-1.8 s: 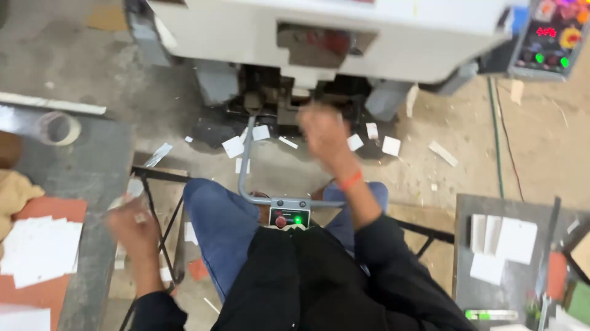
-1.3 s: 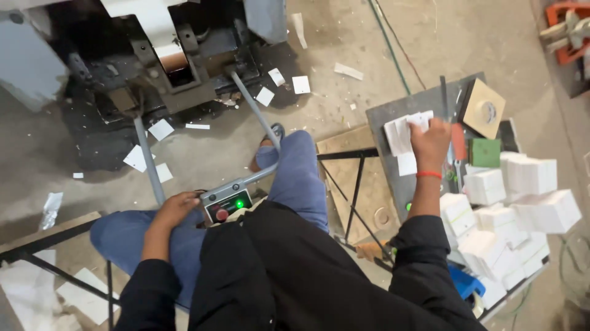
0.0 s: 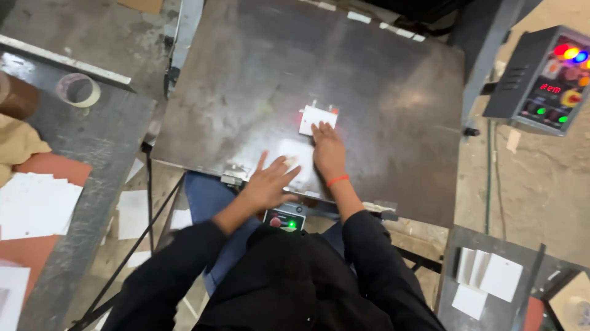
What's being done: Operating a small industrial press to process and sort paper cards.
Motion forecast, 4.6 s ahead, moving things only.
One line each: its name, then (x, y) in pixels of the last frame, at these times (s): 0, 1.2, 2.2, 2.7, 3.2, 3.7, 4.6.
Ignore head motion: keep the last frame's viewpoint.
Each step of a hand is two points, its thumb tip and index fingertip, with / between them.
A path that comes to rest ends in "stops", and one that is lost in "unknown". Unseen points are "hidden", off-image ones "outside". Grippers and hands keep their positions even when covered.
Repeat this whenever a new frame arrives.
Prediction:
white paper card: (318, 120) hidden (345, 84) (228, 172) (36, 210) hidden hidden
white paper card: hidden (515, 274) (485, 195) (331, 113) hidden hidden (367, 33)
white paper card: hidden hidden hidden hidden hidden (532, 286) (555, 256)
left hand: (287, 196)/(295, 165) (273, 206)/(275, 202) (348, 165)/(346, 160) (224, 192)/(233, 178) (85, 223)/(64, 216) (294, 197)/(294, 190) (325, 183)/(327, 178)
right hand: (322, 140)/(316, 125) (498, 265)/(507, 268) (488, 224)/(492, 212) (336, 131)/(329, 117) (344, 9)/(352, 6) (489, 245)/(488, 243) (546, 281)/(544, 267)

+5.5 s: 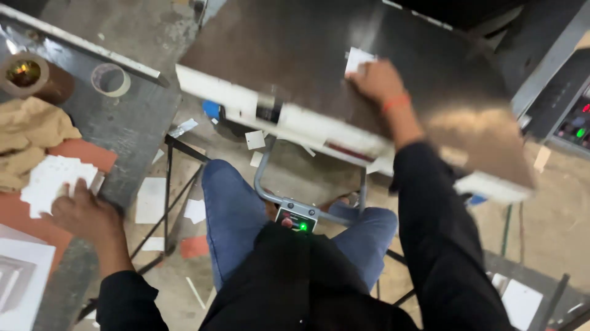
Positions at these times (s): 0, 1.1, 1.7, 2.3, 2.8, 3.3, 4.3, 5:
white paper card: (360, 63) hidden (376, 50) (233, 173) (80, 193) hidden hidden hidden
white paper card: hidden (543, 297) (561, 250) (345, 112) hidden hidden (385, 70) (98, 179)
white paper card: hidden hidden hidden hidden hidden (538, 303) (515, 180) (362, 93)
left hand: (97, 195)/(90, 185) (289, 191)/(288, 187) (342, 191)/(329, 181) (225, 190)/(230, 176) (115, 207)/(107, 201) (290, 212)/(290, 207) (388, 134)/(382, 129) (109, 199)/(112, 191)
right hand: (347, 74)/(361, 71) (523, 300)/(535, 313) (552, 279)/(552, 264) (351, 129)/(345, 115) (367, 77)/(370, 65) (514, 269)/(528, 279) (509, 213)/(517, 196) (355, 110)/(360, 101)

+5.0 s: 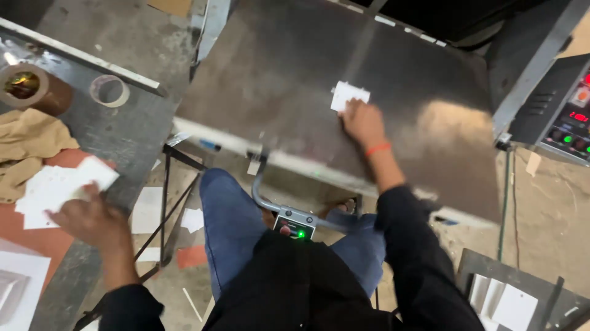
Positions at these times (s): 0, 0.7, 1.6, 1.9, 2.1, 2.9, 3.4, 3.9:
white paper card: (349, 97) hidden hidden (349, 88) (338, 120) (80, 187) hidden hidden
white paper card: hidden hidden (530, 300) (475, 181) (356, 136) hidden hidden hidden
left hand: (102, 199)/(105, 191) (287, 208)/(284, 203) (298, 193)/(294, 191) (360, 150)/(353, 147) (343, 167)/(342, 136) (106, 204)/(95, 195) (280, 201)/(279, 197) (288, 201)/(287, 197)
right hand: (343, 112)/(348, 105) (428, 234)/(426, 226) (538, 318)/(537, 312) (480, 208)/(482, 194) (365, 154)/(363, 139) (377, 40)/(385, 31) (514, 277)/(515, 273) (508, 294)/(528, 300)

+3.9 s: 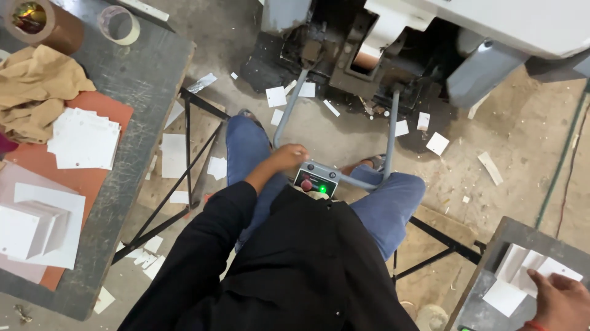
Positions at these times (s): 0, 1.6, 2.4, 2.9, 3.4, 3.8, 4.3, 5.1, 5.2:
white paper card: (560, 274) hidden hidden hidden (357, 109) (91, 119) hidden hidden hidden
white paper card: hidden hidden (557, 282) (569, 297) (376, 85) (392, 25) hidden hidden hidden
left hand: (309, 160)/(308, 157) (125, 147)/(113, 136) (299, 165)/(298, 159) (322, 165)/(325, 161) (349, 150)/(358, 110) (107, 149)/(104, 135) (227, 129)/(228, 120) (308, 158)/(308, 155) (313, 162)/(314, 157)

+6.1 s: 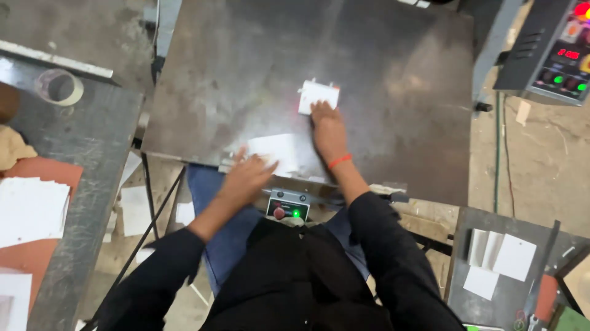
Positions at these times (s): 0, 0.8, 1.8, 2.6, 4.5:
white paper card: (319, 97) hidden hidden (217, 166) hidden
white paper card: hidden hidden (521, 267) (334, 95) (387, 13)
left hand: (266, 183)/(272, 161) (203, 173)/(205, 161) (281, 184)/(287, 183) (215, 186)/(222, 175) (326, 187)/(325, 182)
right hand: (319, 121)/(312, 106) (340, 158)/(339, 154) (525, 282)/(525, 275) (341, 112)/(333, 98) unknown

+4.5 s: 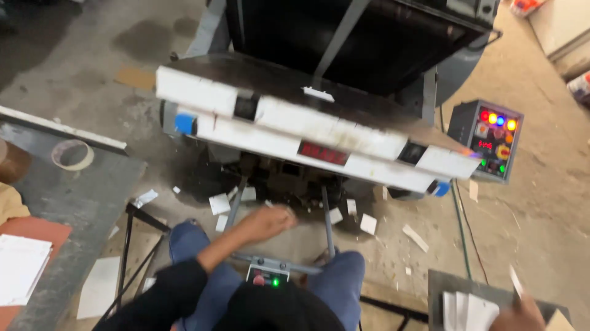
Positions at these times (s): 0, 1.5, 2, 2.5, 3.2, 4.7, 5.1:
white paper card: hidden hidden hidden (319, 102) (176, 212) hidden hidden
white paper card: hidden (475, 299) (493, 301) (513, 304) (297, 155) hidden (315, 104)
white paper card: hidden hidden hidden hidden hidden (479, 319) (490, 265)
left hand: (289, 225)/(289, 223) (243, 254)/(242, 252) (254, 252)/(251, 254) (285, 231)/(282, 230) (172, 234)/(176, 222) (246, 245)/(246, 245) (291, 221)/(297, 223)

